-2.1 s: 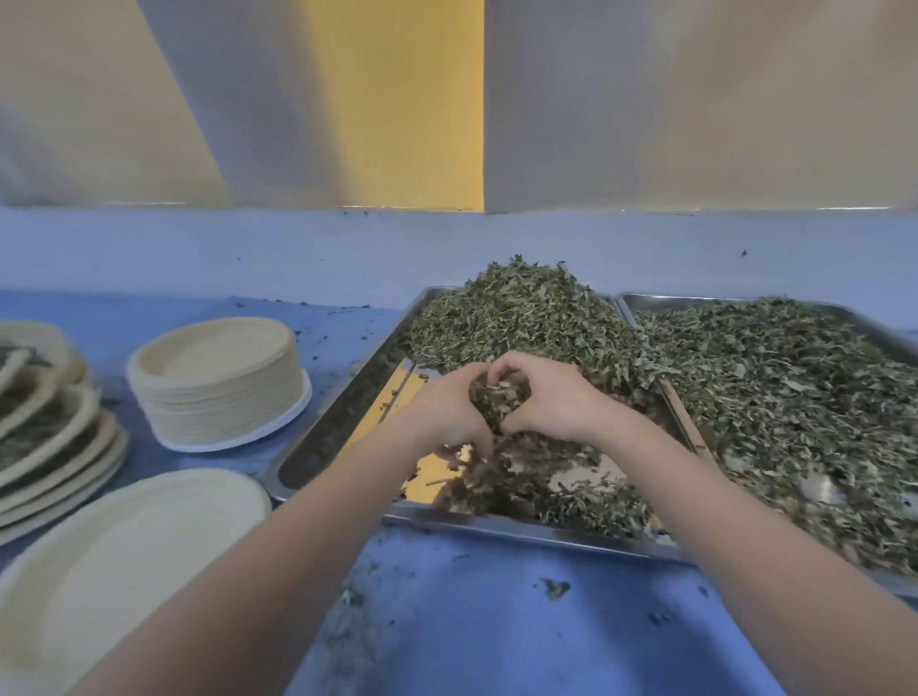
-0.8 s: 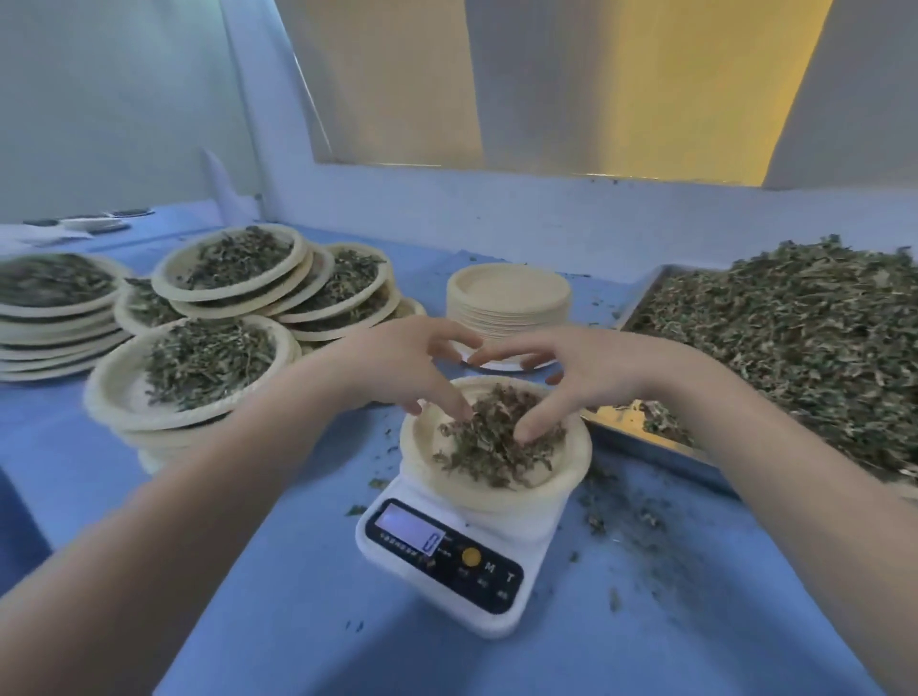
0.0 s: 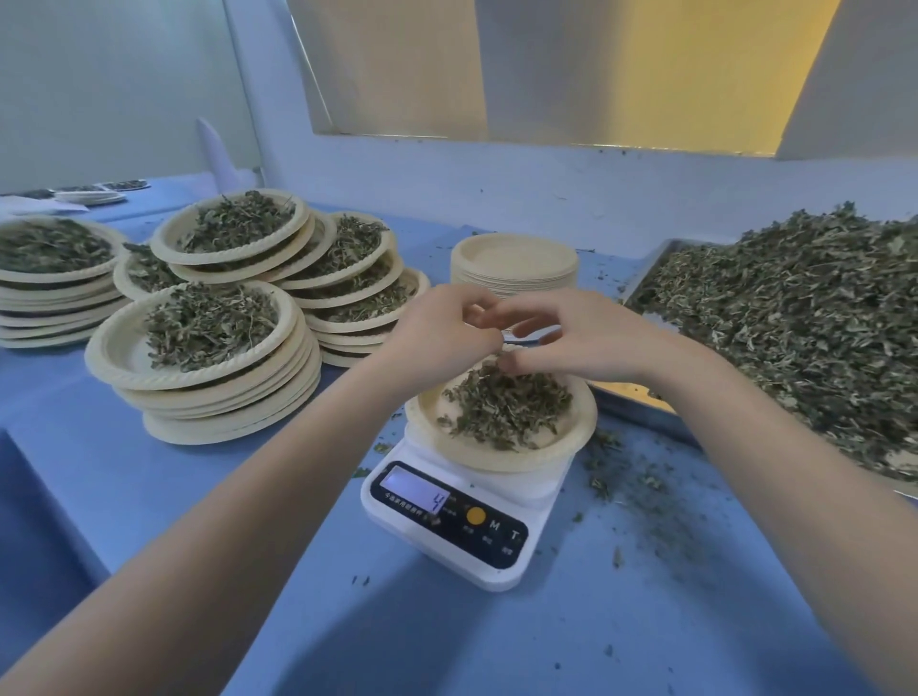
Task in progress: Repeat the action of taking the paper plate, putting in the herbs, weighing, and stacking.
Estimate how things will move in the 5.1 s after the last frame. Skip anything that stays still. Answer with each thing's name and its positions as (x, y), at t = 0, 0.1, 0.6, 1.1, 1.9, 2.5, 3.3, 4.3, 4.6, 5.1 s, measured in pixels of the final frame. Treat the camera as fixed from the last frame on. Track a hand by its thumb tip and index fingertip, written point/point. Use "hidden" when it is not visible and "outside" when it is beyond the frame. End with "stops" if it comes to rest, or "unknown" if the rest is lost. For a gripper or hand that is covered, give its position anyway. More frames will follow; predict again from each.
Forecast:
small handful of dried herbs: hidden hidden (706, 390) (665, 319) (494, 310) (507, 294) (499, 290) (518, 288) (519, 283) (508, 290)
left hand: (496, 338)/(520, 321) (513, 332)/(537, 310) (667, 396)/(668, 381) (633, 346)/(637, 322) (479, 348)/(483, 302) (503, 339)/(506, 306) (487, 337)/(490, 311) (528, 335)/(513, 302) (523, 326)/(506, 311) (506, 329)/(489, 323)
right hand: (496, 362)/(469, 324) (515, 351)/(489, 323) (717, 424)/(682, 375) (646, 342)/(631, 304) (473, 334)/(465, 308) (497, 320)/(477, 303) (479, 314)/(469, 296) (507, 298)/(471, 295) (492, 295)/(481, 297) (479, 300)/(463, 303)

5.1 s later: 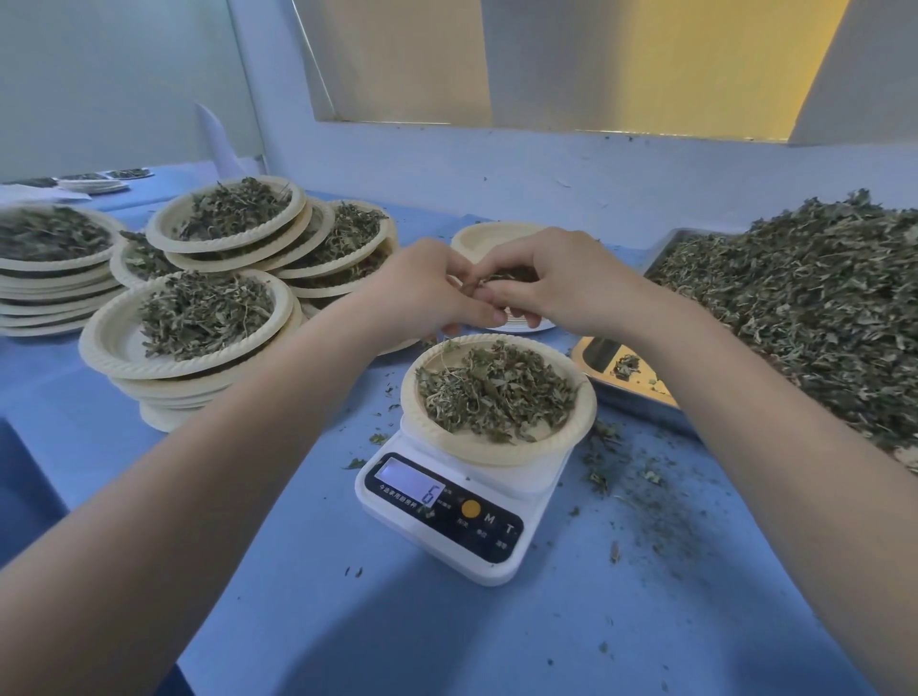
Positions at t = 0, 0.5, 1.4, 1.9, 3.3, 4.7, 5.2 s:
paper plate: (498, 399) (498, 399) (498, 399) (498, 399) (497, 391) outside outside
handful of dried herbs: (495, 392) (495, 392) (495, 392) (495, 392) (495, 384) outside outside
left hand: (504, 319)/(487, 313) (491, 315)/(476, 330) (510, 338)/(497, 274) (510, 319)/(504, 276) (441, 338)/(423, 328) outside outside
right hand: (477, 288)/(461, 292) (474, 289)/(463, 291) (480, 294)/(474, 272) (484, 293)/(484, 263) (555, 484)/(517, 335) outside outside

